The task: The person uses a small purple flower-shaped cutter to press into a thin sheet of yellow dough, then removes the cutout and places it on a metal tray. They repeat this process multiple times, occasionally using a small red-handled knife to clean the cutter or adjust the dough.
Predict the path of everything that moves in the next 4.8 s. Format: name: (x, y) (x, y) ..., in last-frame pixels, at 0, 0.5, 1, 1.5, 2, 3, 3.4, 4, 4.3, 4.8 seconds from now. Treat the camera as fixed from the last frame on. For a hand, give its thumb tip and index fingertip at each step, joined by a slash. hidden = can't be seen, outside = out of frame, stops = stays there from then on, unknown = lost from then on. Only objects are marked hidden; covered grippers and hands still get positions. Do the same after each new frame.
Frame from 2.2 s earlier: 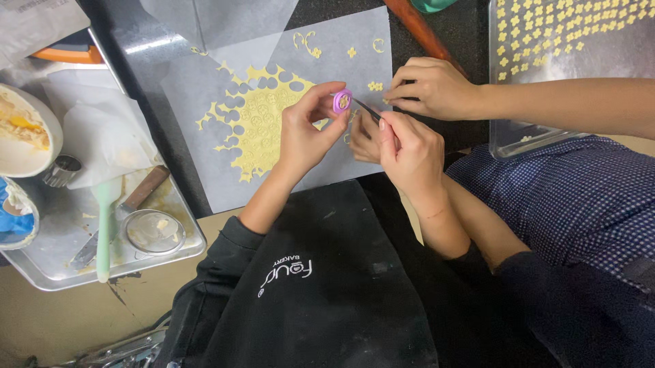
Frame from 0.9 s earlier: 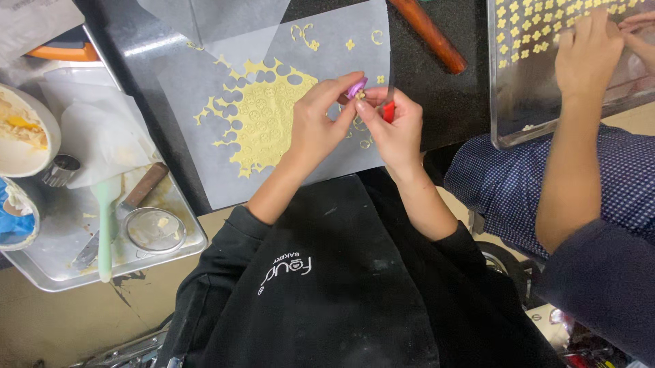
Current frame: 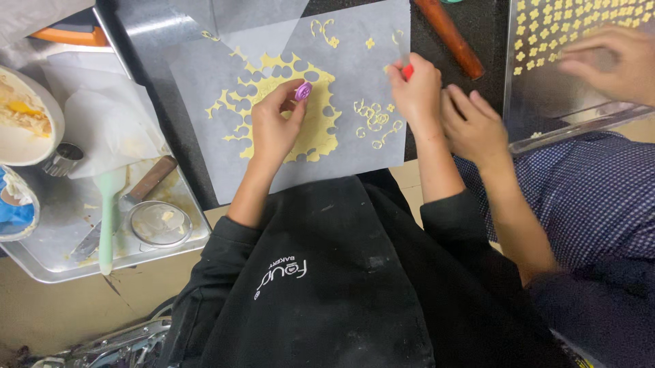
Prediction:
purple flower-shaped cutter: (303, 92) (269, 98) hidden hidden hidden (218, 106) (211, 96) (244, 102) (257, 110) (253, 114)
small red-handled knife: (406, 67) (351, 88) (311, 61) (267, 41) (204, 27) (227, 38) stops
small yellow dough flower cutout: (387, 70) (390, 56) (390, 56) (390, 56) (390, 56) (390, 56) hidden hidden hidden hidden
left hand: (303, 99)/(299, 80) (262, 111)/(253, 93) (258, 89)/(257, 82) (207, 88)/(197, 76) (192, 87)/(194, 78) (223, 103)/(229, 95) (214, 95)/(216, 90) (226, 106)/(247, 84) (232, 120)/(258, 100) (244, 136)/(260, 114)
right hand: (390, 70)/(399, 71) (356, 88)/(356, 79) (319, 55)/(323, 45) (301, 39)/(304, 25) (266, 37)/(264, 29) (295, 41)/(296, 31) (273, 35)/(281, 34) (258, 119)/(256, 112) (261, 120)/(264, 110) (268, 130)/(272, 119)

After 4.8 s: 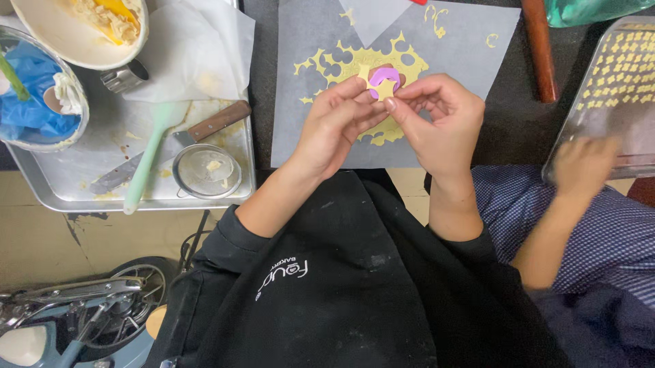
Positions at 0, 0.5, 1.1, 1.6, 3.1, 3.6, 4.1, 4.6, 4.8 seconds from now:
purple flower-shaped cutter: (384, 81) (390, 88) (388, 94) (383, 95) (380, 102) stops
small yellow dough piece: (385, 90) (388, 98) (386, 102) (384, 103) (379, 109) (379, 109) (376, 114) (379, 112) (381, 111)
left hand: (368, 101)/(387, 83) (376, 102)/(394, 91) (378, 110)/(395, 88) (378, 110)/(392, 92) (379, 124)/(389, 101) (376, 118)/(389, 98) (377, 129)/(388, 100) stops
right hand: (390, 101)/(401, 91) (400, 113)/(415, 101) (397, 110)/(408, 98) (396, 109)/(406, 96) (385, 112)/(398, 104) (399, 107)/(400, 102) (383, 117)/(387, 99) (388, 116)/(392, 101) (387, 115)/(395, 99)

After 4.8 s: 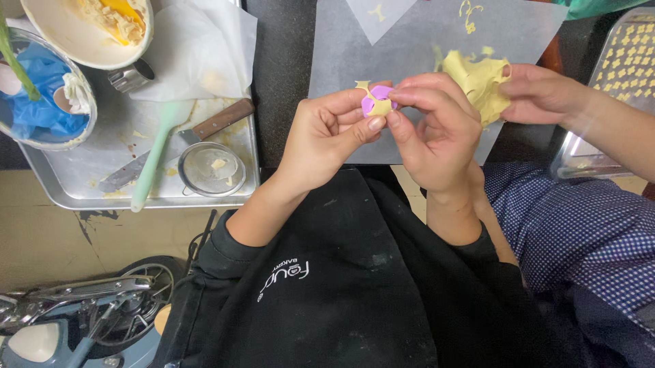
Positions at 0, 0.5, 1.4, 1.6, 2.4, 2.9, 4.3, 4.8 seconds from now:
purple flower-shaped cutter: (379, 100) (379, 99) (381, 99) (376, 97) (373, 99) (332, 117) (338, 108) (338, 106)
small yellow dough piece: (381, 106) (379, 107) (383, 104) (379, 103) (377, 107) (332, 124) (340, 113) (342, 112)
left hand: (377, 121)/(388, 96) (381, 121)/(387, 94) (381, 119)/(389, 90) (375, 115)/(386, 87) (367, 113)/(381, 92) (328, 125)/(337, 108) (335, 120)/(334, 111) (335, 118)/(335, 113)
right hand: (387, 111)/(395, 94) (386, 108)/(396, 98) (390, 107)/(398, 99) (396, 106)/(398, 98) (386, 108)/(397, 95) (342, 126)/(352, 116) (344, 122)/(345, 117) (347, 119)/(348, 116)

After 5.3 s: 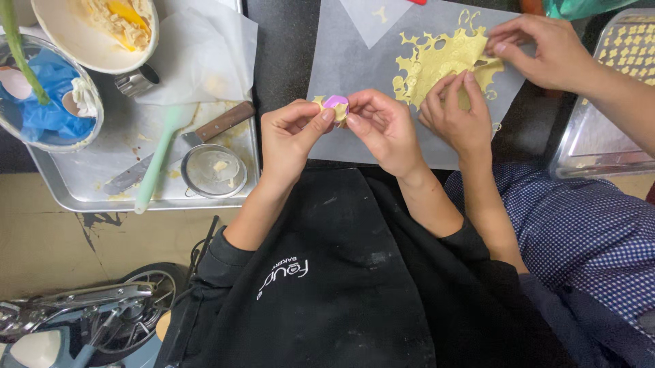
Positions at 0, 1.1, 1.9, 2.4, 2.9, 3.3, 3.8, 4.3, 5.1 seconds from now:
purple flower-shaped cutter: (336, 105) (341, 100) (329, 99) (334, 115) (342, 107) (361, 93) (344, 88) (295, 76) (296, 94)
small red-handled knife: (416, 1) (416, 1) (416, 1) (416, 1) (416, 1) (416, 1) (416, 1) outside (359, 114)
small yellow dough piece: (339, 112) (346, 105) (332, 106) (337, 122) (344, 113) (362, 97) (349, 90) (297, 77) (301, 98)
yellow dough scrap: (318, 100) (310, 80) (305, 77) stops
left hand: (330, 115)/(331, 110) (328, 106)/(333, 97) (324, 118)/(324, 93) (329, 129)/(332, 109) (334, 122)/(336, 97) (334, 109)/(337, 94) (344, 101)/(345, 72) (285, 81)/(295, 56) (295, 115)/(288, 81)
right hand: (349, 116)/(344, 108) (351, 105)/(351, 102) (340, 102)/(341, 88) (339, 120)/(338, 110) (357, 107)/(349, 103) (378, 88)/(368, 89) (357, 80)/(346, 84) outside (360, 112)/(362, 100)

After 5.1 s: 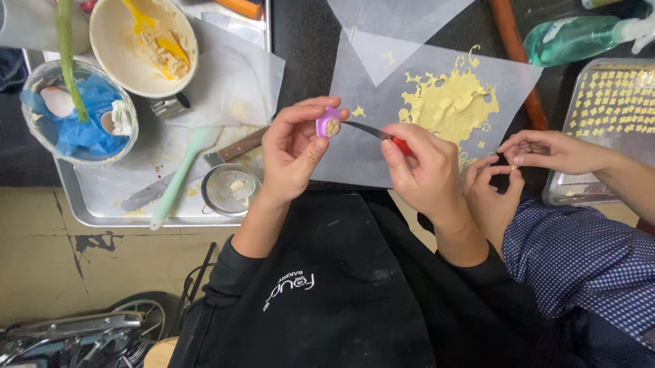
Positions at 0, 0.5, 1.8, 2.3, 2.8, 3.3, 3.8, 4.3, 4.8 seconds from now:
purple flower-shaped cutter: (329, 124) (330, 128) (357, 133) (364, 134) (369, 135) (354, 136) (351, 138) stops
small red-handled knife: (392, 140) (391, 147) (409, 146) (421, 138) (409, 142) (418, 148) (416, 155) (404, 153) (425, 146)
small yellow dough piece: (333, 127) (335, 131) (359, 138) (363, 140) (366, 142) (355, 140) (356, 143) stops
left hand: (327, 141)/(323, 113) (332, 147)/(325, 120) (350, 148)/(352, 119) (355, 144)/(358, 125) (356, 146)/(357, 130) (344, 143)/(342, 122) (345, 149)/(344, 122) (343, 148)/(342, 128) (343, 148)/(342, 128)
right hand: (384, 140)/(385, 131) (387, 143)/(387, 138) (373, 137)/(378, 128) (377, 138)/(374, 134) (371, 144)/(367, 141) (375, 141)/(374, 135) (366, 143)/(374, 138) (364, 153)/(369, 149) (373, 145)/(382, 138)

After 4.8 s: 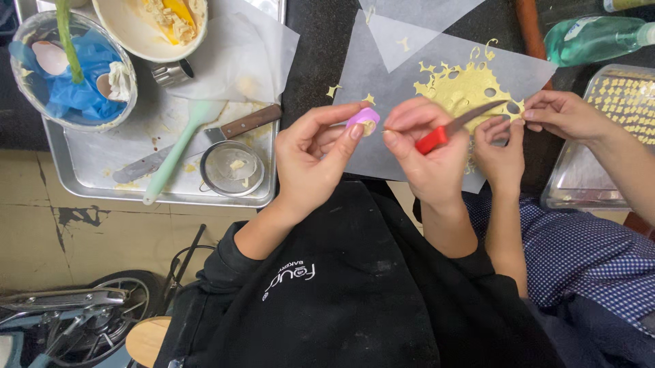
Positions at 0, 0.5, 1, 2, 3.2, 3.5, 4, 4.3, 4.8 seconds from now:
purple flower-shaped cutter: (363, 121) (371, 120) (370, 121) hidden (333, 143) (341, 148) (336, 144) (333, 141) (341, 146)
small red-handled knife: (445, 132) (429, 140) (418, 129) (428, 163) (439, 143) (445, 140) (442, 134) (434, 129) (435, 123)
small yellow dough piece: (368, 128) (375, 126) (380, 125) (392, 143) (377, 125) (387, 131) (385, 134) (379, 129) (394, 121)
left hand: (357, 129)/(358, 108) (364, 136)/(369, 102) (367, 135)/(371, 102) (377, 133)/(386, 147) (371, 135)/(376, 132) (382, 142)/(386, 132) (374, 136)/(374, 135) (369, 130)/(370, 130) (375, 136)/(374, 137)
right hand: (388, 129)/(398, 122) (381, 123)/(387, 115) (387, 122)/(394, 121) (395, 136)/(405, 137) (392, 142)/(395, 142) (394, 137)/(397, 127) (396, 132)/(397, 131) (391, 131)/(390, 130) (410, 120)/(402, 119)

